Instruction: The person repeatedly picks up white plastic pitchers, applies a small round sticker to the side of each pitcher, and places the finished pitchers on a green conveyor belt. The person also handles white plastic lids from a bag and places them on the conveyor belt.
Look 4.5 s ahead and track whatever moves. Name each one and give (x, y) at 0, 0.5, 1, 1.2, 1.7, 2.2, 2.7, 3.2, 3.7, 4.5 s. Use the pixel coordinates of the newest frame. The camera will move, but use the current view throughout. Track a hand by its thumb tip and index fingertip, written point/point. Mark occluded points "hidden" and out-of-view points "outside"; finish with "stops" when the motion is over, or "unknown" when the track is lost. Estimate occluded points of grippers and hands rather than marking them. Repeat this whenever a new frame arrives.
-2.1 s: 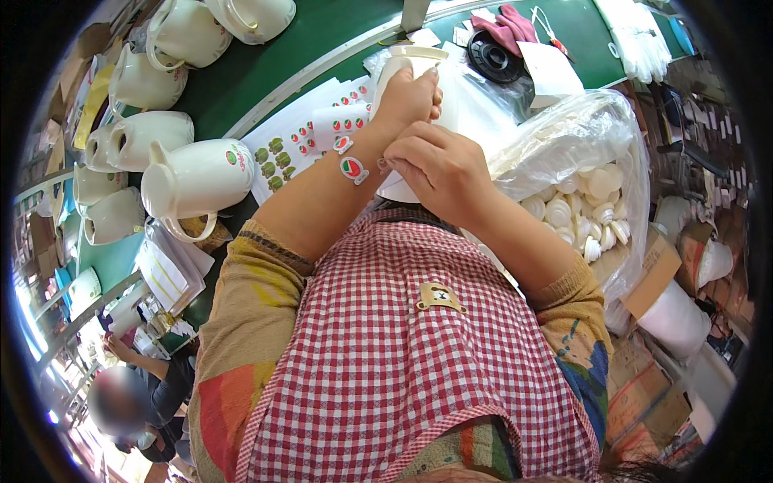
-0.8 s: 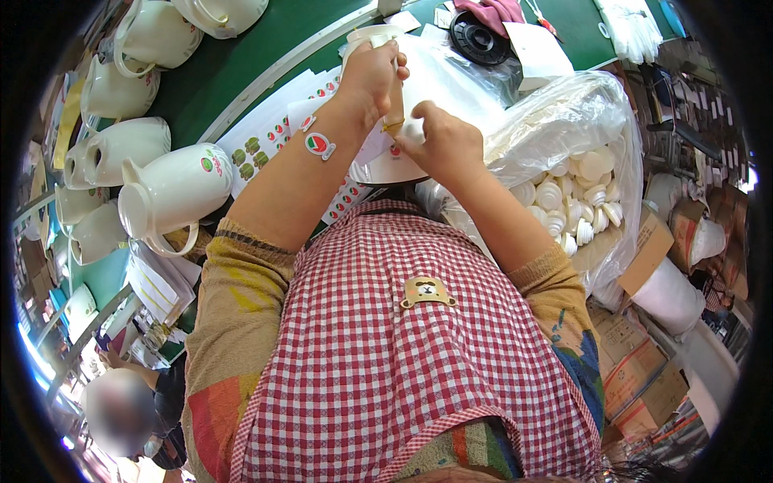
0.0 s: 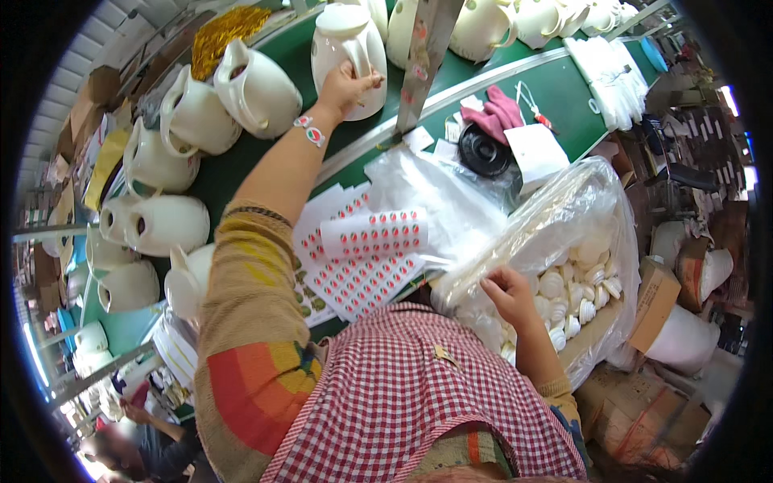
white plastic pitcher: (348, 60) (368, 62) stops
white plastic pitcher: (258, 91) (256, 96) (239, 103) (232, 119) (270, 228) (299, 248) (316, 233) (354, 242) (363, 246) (368, 247)
white plastic screw lid: hidden hidden (516, 315) (528, 319) (482, 360) (481, 366) (470, 313) (353, 245) (364, 246) (372, 245)
left hand: (379, 77)/(375, 73) (269, 88)/(247, 85) (243, 97)/(241, 97) (211, 122)/(215, 128) (243, 297)/(250, 301) (299, 320)/(296, 318) (306, 276)/(293, 285) (310, 291)/(312, 280) (315, 291)/(315, 277) (327, 292)/(324, 277)
right hand: (482, 285)/(486, 285) (475, 324)/(479, 315) (505, 318)/(515, 304) (534, 321)/(533, 298) (487, 376)/(492, 355) (489, 384)/(465, 345) (475, 345)/(472, 270) (370, 280)/(345, 208) (380, 279)/(344, 221) (385, 281)/(362, 216)

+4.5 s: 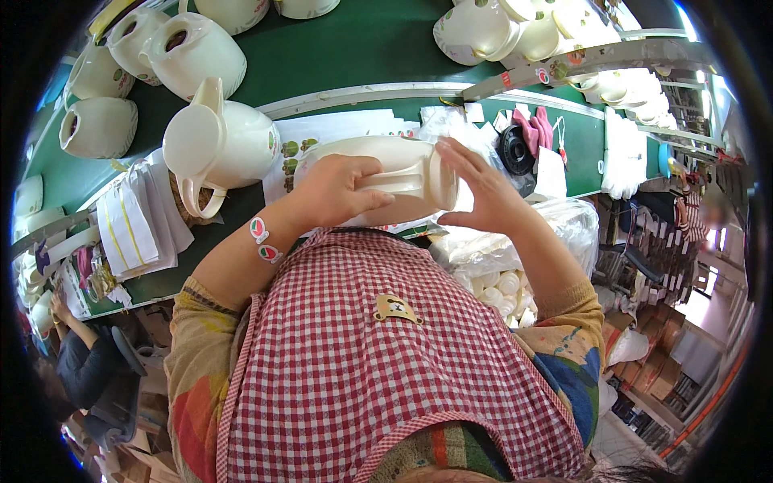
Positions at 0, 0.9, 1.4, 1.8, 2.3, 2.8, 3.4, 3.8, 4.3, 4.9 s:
white plastic pitcher: (374, 181) (362, 175) (384, 176) (372, 159) (371, 164) (370, 165) (368, 164) (371, 158) outside (456, 1)
white plastic screw lid: (444, 176) (456, 183) (463, 188) (374, 92) (376, 97) (376, 97) (380, 98) (394, 90) outside outside
round red-green sticker: hidden (323, 222) (338, 233) (410, 204) (393, 193) (377, 195) (374, 190) (374, 190) hidden hidden
round red-green sticker: hidden (326, 249) (340, 242) (289, 164) (304, 162) (305, 165) (297, 168) (283, 154) (390, 17) (143, 56)
left hand: (382, 202)/(378, 186) (434, 211)/(425, 193) (428, 190)/(421, 178) (391, 100)/(394, 107) (400, 105)/(400, 112) (400, 106)/(401, 112) (397, 108)/(395, 112) (402, 108)/(396, 112) (450, 3)/outside outside
right hand: (441, 213)/(447, 147) (383, 205)/(378, 184) (346, 224)/(347, 216) (417, 199)/(414, 196) (389, 190)/(387, 192) (380, 191)/(380, 190) (375, 203)/(401, 176) (390, 187)/(409, 179) (453, 230)/(452, 230) (471, 228)/(472, 222)

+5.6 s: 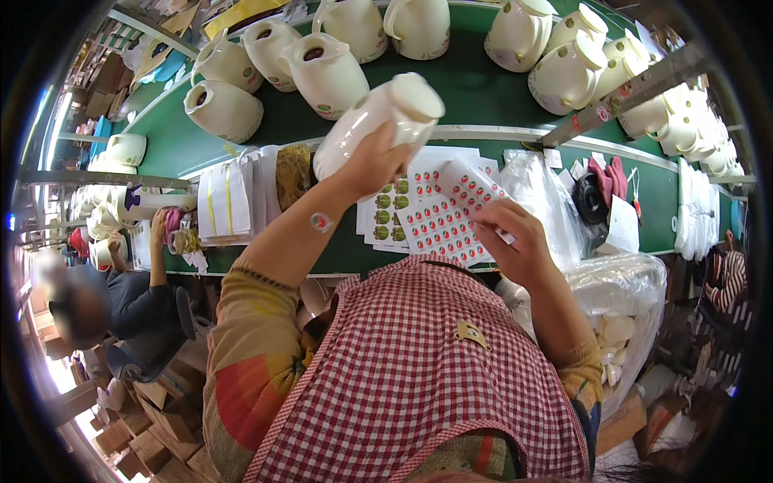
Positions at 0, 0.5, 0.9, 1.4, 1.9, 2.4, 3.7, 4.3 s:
white plastic pitcher: (374, 130) (442, 151) (449, 147) (453, 155) (447, 190) (449, 191) (471, 106) (523, 66)
round red-green sticker: (321, 222) (404, 221) (408, 220) (452, 207) (431, 233) (457, 223) hidden hidden
left hand: (405, 151)/(403, 148) (494, 160)/(477, 149) (485, 152)/(476, 145) (454, 111)/(457, 120) (457, 132)/(464, 137) (464, 131)/(472, 139) (493, 115)/(491, 106) (512, 85)/(505, 78)
right hand: (477, 231)/(475, 222) (413, 228)/(410, 213) (413, 222)/(414, 213) (466, 205)/(467, 202) (445, 243)/(446, 239) (461, 219)/(460, 220) (499, 263)/(503, 245) (578, 334)/(579, 332)

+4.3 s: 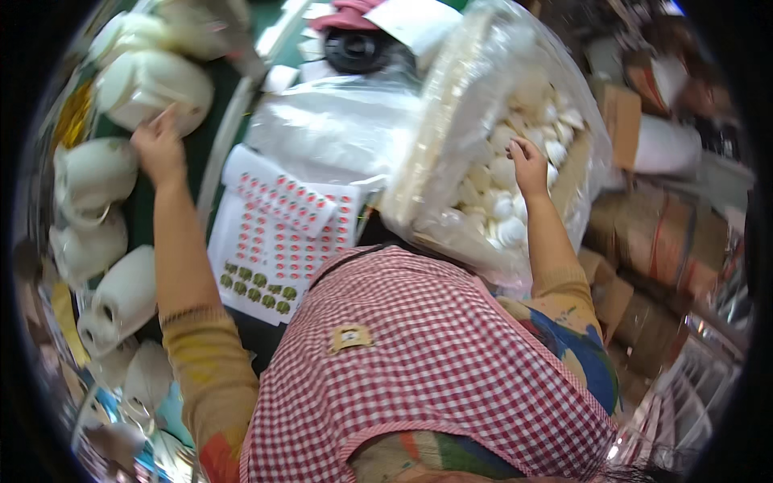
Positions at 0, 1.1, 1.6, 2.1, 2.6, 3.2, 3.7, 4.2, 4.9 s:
white plastic pitcher: (155, 92) (164, 76) stops
white plastic screw lid: hidden hidden hidden hidden hidden hidden hidden (477, 143) (144, 264)
white plastic screw lid: hidden hidden hidden hidden hidden (458, 228) (445, 176) (483, 181) (175, 349)
white plastic screw lid: hidden hidden hidden hidden hidden hidden hidden (511, 163) (165, 180)
white plastic screw lid: hidden hidden hidden hidden hidden hidden hidden (520, 186) (218, 173)
left hand: (172, 110)/(166, 112) (423, 204)/(435, 188) (434, 200)/(439, 178) (445, 208)/(425, 173) (472, 198)/(462, 171) (462, 202)/(454, 202) (449, 151)/(434, 162) (488, 141)/(476, 132) (140, 320)/(139, 297)
right hand: (502, 149)/(501, 143) (461, 219)/(458, 181) (468, 204)/(454, 185) (457, 200)/(445, 202) (483, 203)/(465, 181) (465, 168)/(469, 137) (457, 174)/(453, 150) (539, 177)/(503, 150) (189, 164)/(165, 152)

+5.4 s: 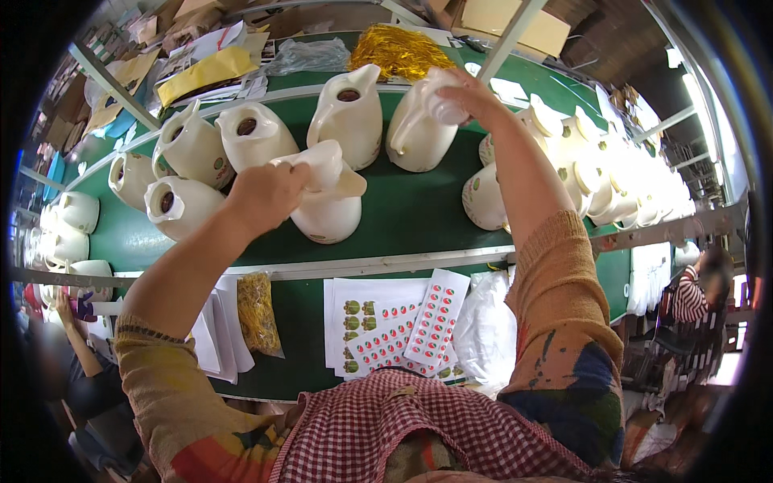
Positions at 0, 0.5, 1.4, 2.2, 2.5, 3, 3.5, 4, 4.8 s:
white plastic pitcher: (326, 203) (326, 203) (339, 212) (351, 218) (358, 217) (369, 207) (371, 218) (367, 218) (297, 217)
white plastic screw lid: (320, 167) (323, 172) (373, 178) (404, 190) (417, 189) (402, 181) (386, 184) (379, 184) (286, 202)
white plastic screw lid: (284, 165) (236, 110) (257, 115) stops
white plastic screw lid: (448, 110) (349, 69) (364, 82) stops
left hand: (298, 191)/(295, 176) (230, 101)/(222, 100) (329, 216)/(322, 199) (383, 231)/(354, 219) (387, 230)/(364, 218) (366, 223)/(347, 216) (361, 226)/(343, 221) (354, 220)/(340, 215) (278, 247)/(264, 242)
right hand: (439, 93)/(447, 70) (341, 82)/(349, 62) (366, 208)/(357, 149) (397, 229)/(380, 172) (392, 196)/(409, 149) (410, 196)/(406, 155) (376, 225)/(389, 180) (372, 228)/(362, 178) (448, 122)/(458, 103)

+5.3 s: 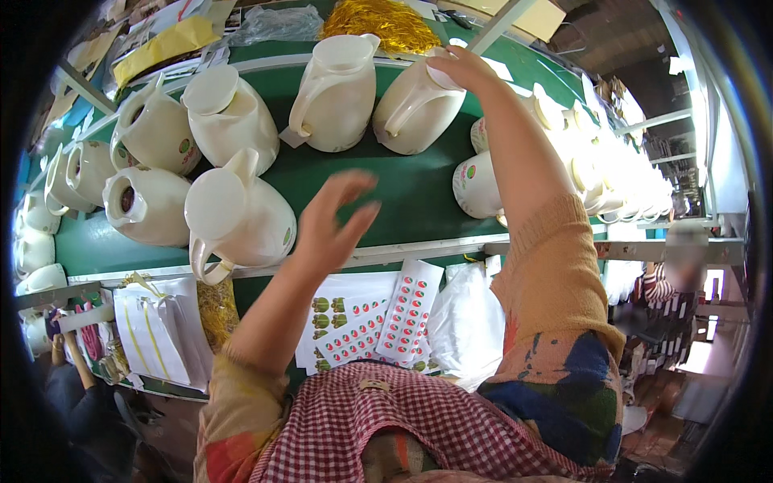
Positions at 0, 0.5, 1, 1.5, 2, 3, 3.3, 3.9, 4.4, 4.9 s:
white plastic pitcher: (419, 105) (397, 172) (390, 209) (391, 212) (391, 209) (382, 220) (396, 219) stops
white plastic pitcher: (335, 97) (335, 97) (335, 97) (335, 97) (335, 97) (335, 97) (335, 97) (343, 105) (347, 103) (351, 105)
white plastic screw lid: (446, 69) (439, 133) (441, 192) (450, 192) (433, 186) (411, 187) (423, 200) stops
white plastic screw lid: (343, 52) (343, 52) (343, 52) (343, 52) (343, 52) (343, 52) (343, 52) (363, 68) (372, 63) (379, 65)
left hand: (374, 215)/(362, 179) (406, 193)/(395, 191) (388, 237)/(383, 228) (399, 242)/(388, 231) (387, 237)/(383, 226) (403, 267)/(386, 260) (356, 139)/(329, 116) (377, 122)/(358, 118) (380, 122)/(361, 121) (384, 122)/(366, 122)
right hand: (426, 60)/(449, 46) (438, 157)/(429, 102) (455, 225)/(419, 177) (438, 194)/(438, 141) (447, 203)/(432, 148) (392, 213)/(391, 169) (385, 80)/(400, 51) (361, 79)/(353, 40) (348, 52)/(380, 35) (381, 44)/(405, 37)

